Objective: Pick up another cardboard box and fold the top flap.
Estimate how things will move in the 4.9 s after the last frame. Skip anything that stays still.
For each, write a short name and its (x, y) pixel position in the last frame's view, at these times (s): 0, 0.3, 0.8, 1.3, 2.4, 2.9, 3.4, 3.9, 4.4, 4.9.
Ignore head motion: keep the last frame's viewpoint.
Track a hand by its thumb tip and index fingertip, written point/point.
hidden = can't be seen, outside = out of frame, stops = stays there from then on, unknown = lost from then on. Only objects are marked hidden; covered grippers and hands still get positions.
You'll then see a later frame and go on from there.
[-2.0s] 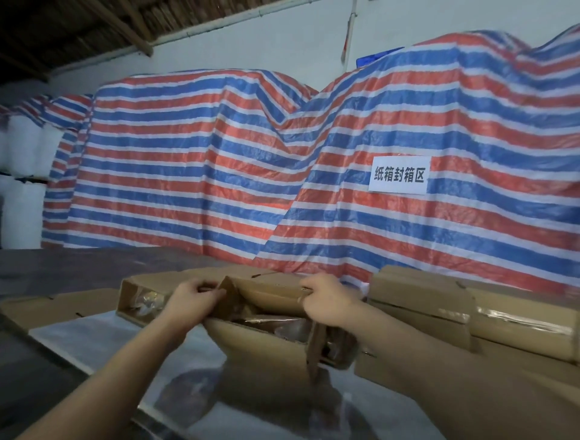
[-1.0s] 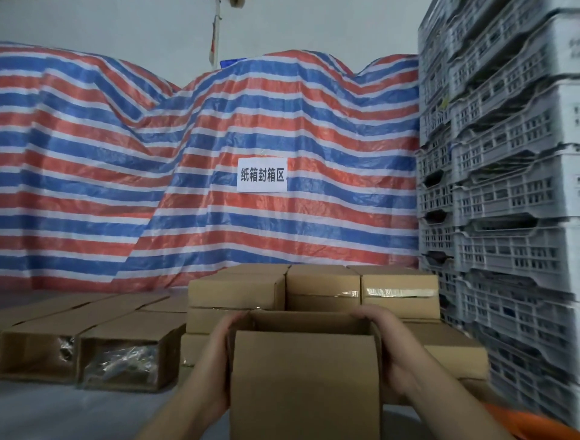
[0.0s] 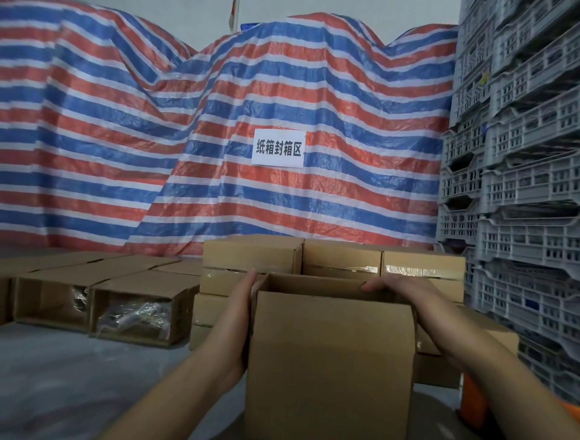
brown cardboard box: (331, 361) (332, 360) (332, 363) (330, 366) (331, 370) (328, 377) (329, 376) (330, 377) (329, 385) (333, 388)
left hand: (255, 267)/(296, 289) (272, 278)/(299, 289) unknown
right hand: (384, 275)/(359, 285) (376, 298)/(360, 290) (382, 305)/(360, 287) (394, 288)/(375, 280) (404, 270)/(355, 311) (367, 309)/(348, 315) (372, 309)/(366, 299) (364, 315)/(355, 305) (363, 314)/(354, 305) (465, 333)/(495, 354)

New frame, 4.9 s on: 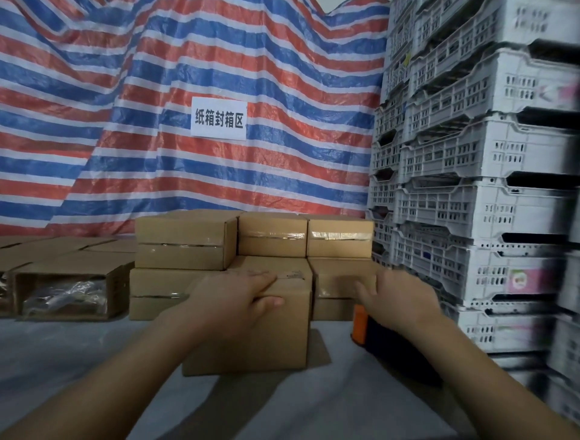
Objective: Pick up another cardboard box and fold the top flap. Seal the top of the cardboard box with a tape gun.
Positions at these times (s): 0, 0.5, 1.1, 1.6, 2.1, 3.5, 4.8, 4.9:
orange and blue tape gun: (394, 345) (394, 339) (270, 243) (254, 246) (271, 248) (256, 258) (324, 264) (331, 263)
left hand: (282, 296)/(281, 267) (286, 299)/(283, 269) (212, 230)/(247, 251) (227, 244)/(231, 244) (202, 255)/(205, 253) (181, 290)/(178, 304) (207, 271)/(201, 295) (209, 259)/(192, 272)
right hand: (354, 278)/(375, 291) (373, 329)/(403, 336) (274, 202)/(276, 221) (256, 206)/(266, 224) (268, 218)/(274, 234) (240, 235)/(255, 249) (302, 240)/(317, 263) (303, 241)/(314, 258)

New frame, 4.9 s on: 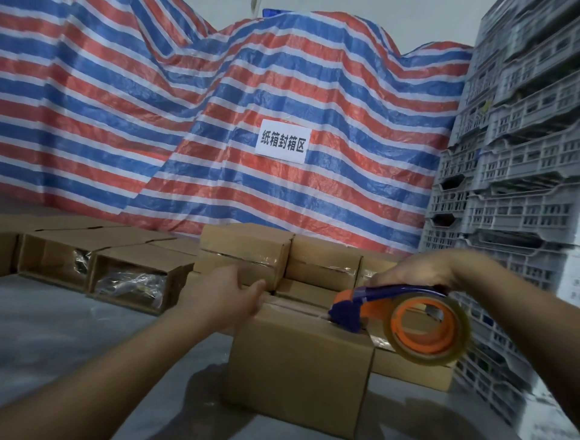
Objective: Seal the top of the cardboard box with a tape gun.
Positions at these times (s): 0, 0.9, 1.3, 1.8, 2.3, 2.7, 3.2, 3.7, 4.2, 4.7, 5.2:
brown cardboard box: (299, 363) (302, 371) (301, 365) (302, 368) (300, 371) (300, 369) (300, 367) (298, 368) (293, 360) (291, 362) (353, 259)
orange and blue tape gun: (410, 320) (464, 348) (516, 354) (479, 361) (487, 376) (447, 404) (485, 429) stops
left hand: (267, 280)/(249, 289) (371, 348)/(348, 293) (382, 366)/(368, 309) (384, 366)/(379, 320) (383, 370)/(375, 319) (384, 368)/(376, 320) (384, 367)/(376, 321) (383, 358)/(369, 305) (250, 289)/(251, 292) (256, 330)/(251, 320) (320, 245)/(299, 231)
right hand: (363, 281)/(372, 301) (406, 297)/(423, 326) (441, 303)/(458, 335) (389, 314)/(423, 314) (414, 353)/(420, 335) (414, 374)/(443, 396) (394, 254)/(375, 260) (371, 303)/(344, 298) (357, 317)/(326, 337) (339, 344)/(356, 316) (391, 256)/(392, 263)

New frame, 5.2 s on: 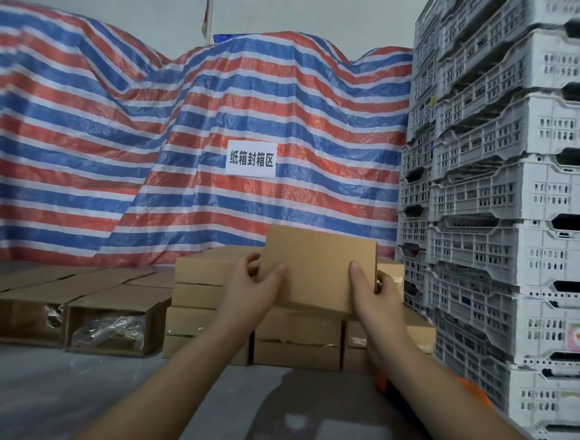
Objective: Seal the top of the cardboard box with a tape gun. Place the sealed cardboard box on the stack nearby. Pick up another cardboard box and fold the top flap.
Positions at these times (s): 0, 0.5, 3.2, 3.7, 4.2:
brown cardboard box: (317, 270) (308, 285) hidden hidden hidden
left hand: (284, 262)/(264, 251) (291, 275)/(277, 270) outside unknown
right hand: (353, 261)/(356, 266) (328, 271)/(331, 277) outside outside outside

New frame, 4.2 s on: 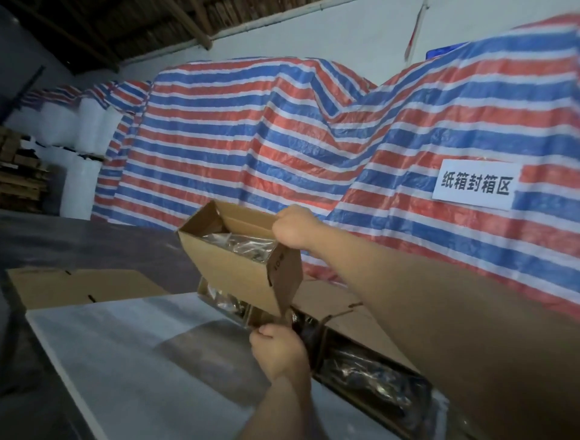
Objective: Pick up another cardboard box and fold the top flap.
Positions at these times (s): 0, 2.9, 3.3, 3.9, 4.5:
brown cardboard box: (243, 256) hidden hidden outside outside

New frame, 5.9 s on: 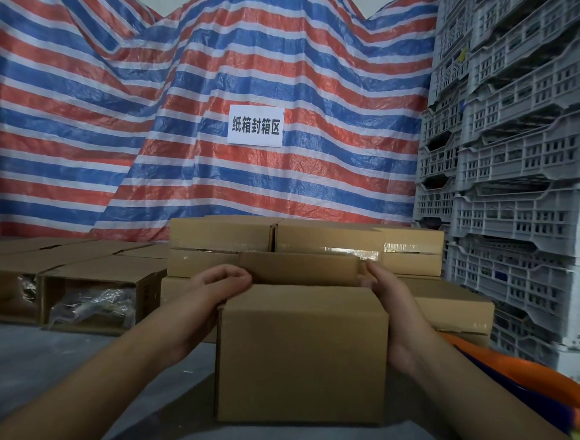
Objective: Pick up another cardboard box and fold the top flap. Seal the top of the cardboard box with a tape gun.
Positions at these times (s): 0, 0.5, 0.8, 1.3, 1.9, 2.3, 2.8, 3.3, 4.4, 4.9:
brown cardboard box: (303, 349) (298, 353) (298, 354) (299, 354) (297, 358) (294, 359) (323, 382) stops
orange and blue tape gun: (517, 381) (517, 381) (517, 381) (517, 381) (517, 381) (476, 378) (481, 317) (377, 258) (388, 261) (364, 266)
left hand: (252, 280)/(259, 284) (246, 286)/(242, 267) (243, 282)/(251, 261) (247, 280)/(255, 286) (339, 331)/(337, 281) (338, 328)/(333, 283) (362, 276)/(355, 294) (250, 211)/(300, 259) (256, 256)/(258, 261) (217, 281)/(214, 288)
right hand: (367, 259)/(342, 282) (341, 293)/(327, 283) (349, 283)/(338, 256) (348, 286)/(331, 288) (345, 287)/(331, 289) (441, 346)/(476, 353) (481, 287)/(495, 329) (360, 196)/(348, 221) (351, 210)/(351, 242) (314, 216)/(326, 242)

